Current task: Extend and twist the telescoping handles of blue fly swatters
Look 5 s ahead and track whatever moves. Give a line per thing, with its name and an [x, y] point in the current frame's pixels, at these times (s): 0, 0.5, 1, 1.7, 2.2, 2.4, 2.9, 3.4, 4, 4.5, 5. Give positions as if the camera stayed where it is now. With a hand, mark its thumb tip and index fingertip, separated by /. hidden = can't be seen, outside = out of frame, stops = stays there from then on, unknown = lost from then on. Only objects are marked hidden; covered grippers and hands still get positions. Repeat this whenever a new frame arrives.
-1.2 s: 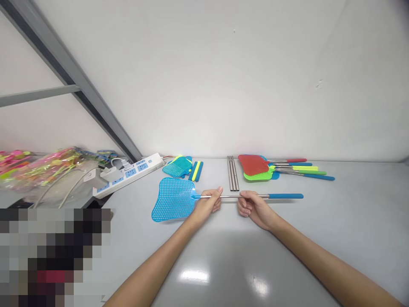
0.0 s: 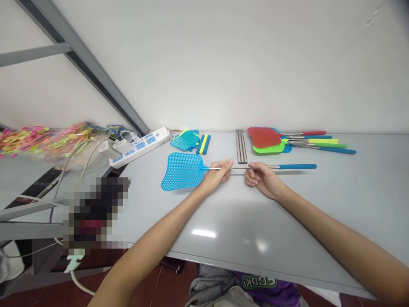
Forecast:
blue telescoping fly swatter: [233, 168] [227, 177] [225, 177] [227, 175] [228, 174] [228, 173] [228, 171] stops
left hand: [232, 161]/[226, 176] [244, 178]/[238, 186] [238, 169]/[239, 187] [240, 170]/[234, 184] [237, 170]/[229, 182] [236, 169]/[228, 181] [233, 167]/[223, 178] [234, 166]/[226, 179] [235, 164]/[231, 182] [242, 171]/[247, 167] [242, 172]/[249, 166]
right hand: [250, 164]/[256, 177] [245, 171]/[249, 185] [242, 173]/[245, 186] [244, 171]/[254, 183] [245, 171]/[255, 182] [245, 170]/[256, 181] [246, 169]/[256, 179] [248, 168]/[258, 178] [249, 164]/[254, 178] stops

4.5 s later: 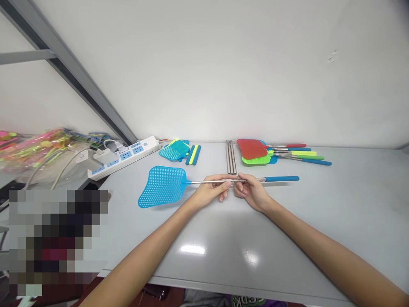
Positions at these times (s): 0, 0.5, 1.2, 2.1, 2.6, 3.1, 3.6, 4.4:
left hand: [232, 183]/[237, 178] [233, 184]/[239, 178] [232, 185]/[237, 181] [232, 187]/[230, 188] [232, 185]/[227, 187] [230, 184]/[225, 187] [228, 182]/[223, 186] [227, 181]/[222, 184]
right hand: [240, 173]/[244, 189] [240, 173]/[244, 190] [240, 173]/[243, 192] [235, 177]/[241, 194] [234, 179]/[244, 192] [235, 178]/[246, 190] [235, 178]/[246, 189] [238, 176]/[248, 188]

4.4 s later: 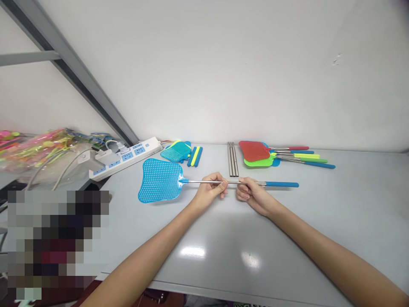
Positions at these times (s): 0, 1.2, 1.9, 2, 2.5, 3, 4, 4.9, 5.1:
blue telescoping fly swatter: [218, 182] [218, 181] [216, 185] [216, 185] [210, 191] stops
left hand: [229, 183]/[224, 187] [230, 183]/[238, 183] [233, 187]/[230, 198] [232, 186]/[230, 198] [236, 191]/[235, 201] [237, 192]/[237, 204] [235, 190]/[235, 205] [233, 187]/[234, 200] [229, 182]/[232, 200]
right hand: [240, 178]/[251, 191] [239, 178]/[248, 194] [238, 180]/[243, 197] [239, 180]/[243, 198] [236, 182]/[240, 201] stops

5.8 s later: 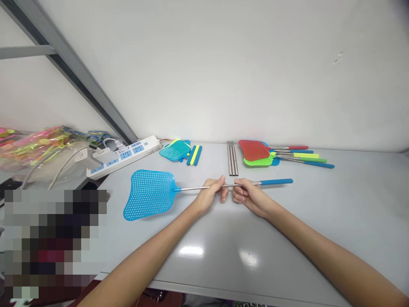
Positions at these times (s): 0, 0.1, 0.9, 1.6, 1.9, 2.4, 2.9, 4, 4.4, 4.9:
blue telescoping fly swatter: [210, 187] [211, 187] [215, 187] [217, 186] [217, 186] [217, 186] [217, 185] [217, 185] [218, 182] [218, 182]
left hand: [224, 176]/[226, 198] [223, 175]/[224, 198] [222, 175]/[226, 198] [222, 174]/[225, 197] [222, 174]/[224, 196] [222, 175]/[223, 197] [223, 176]/[221, 195] [225, 177]/[222, 195] [231, 183]/[227, 195] [234, 188]/[240, 195]
right hand: [235, 180]/[247, 194] [236, 179]/[246, 192] [241, 179]/[251, 185] [244, 177]/[255, 183] [245, 177]/[256, 183] [245, 176]/[256, 183] [247, 175]/[258, 181] [248, 173]/[256, 181] [250, 170]/[255, 182] [251, 170]/[254, 181]

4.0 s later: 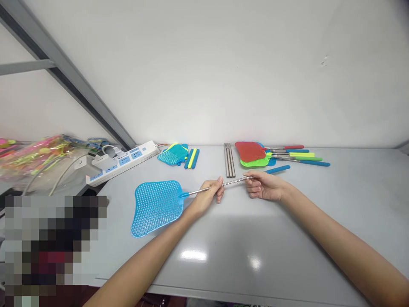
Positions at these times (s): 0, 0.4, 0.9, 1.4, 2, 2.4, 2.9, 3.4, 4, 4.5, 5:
blue telescoping fly swatter: [215, 188] [216, 185] [215, 184] [214, 193] [203, 196] [203, 197] [202, 199] [203, 202] [201, 203] [202, 202] [203, 197]
left hand: [222, 179]/[220, 197] [228, 184]/[224, 196] [231, 190]/[238, 196] [231, 191]/[237, 194] [229, 187]/[230, 202] [232, 189]/[229, 205] [228, 187]/[228, 211] [232, 190]/[230, 215] [232, 192]/[229, 210] [231, 188]/[231, 209] [229, 187]/[230, 206]
right hand: [245, 174]/[253, 182] [247, 172]/[252, 182] [248, 171]/[251, 182] [245, 176]/[249, 191] [235, 185]/[232, 202] [234, 187]/[232, 203] [234, 193]/[237, 205] [235, 198]/[238, 206] [235, 196]/[239, 207] [235, 192]/[240, 208] [235, 190]/[243, 203]

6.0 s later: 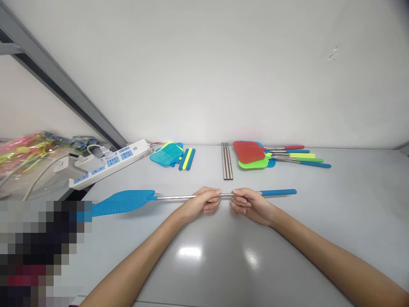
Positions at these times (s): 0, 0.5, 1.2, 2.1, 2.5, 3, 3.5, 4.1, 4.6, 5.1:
blue telescoping fly swatter: [195, 196] [194, 194] [192, 196] [193, 197] [193, 195] [193, 194] [190, 197] [190, 202] stops
left hand: [222, 190]/[208, 202] [218, 189]/[205, 201] [219, 189]/[208, 204] [219, 189]/[208, 203] [219, 189]/[207, 204] [218, 188]/[207, 205] [220, 186]/[212, 206] [226, 194]/[227, 219] [227, 194]/[230, 217] [226, 193]/[229, 215]
right hand: [235, 192]/[249, 203] [235, 191]/[249, 202] [236, 188]/[249, 202] [235, 188]/[250, 199] [235, 188]/[248, 202] [235, 187]/[246, 202] [234, 191]/[239, 207] [231, 199]/[238, 214] [231, 197]/[237, 214] [230, 195]/[235, 211]

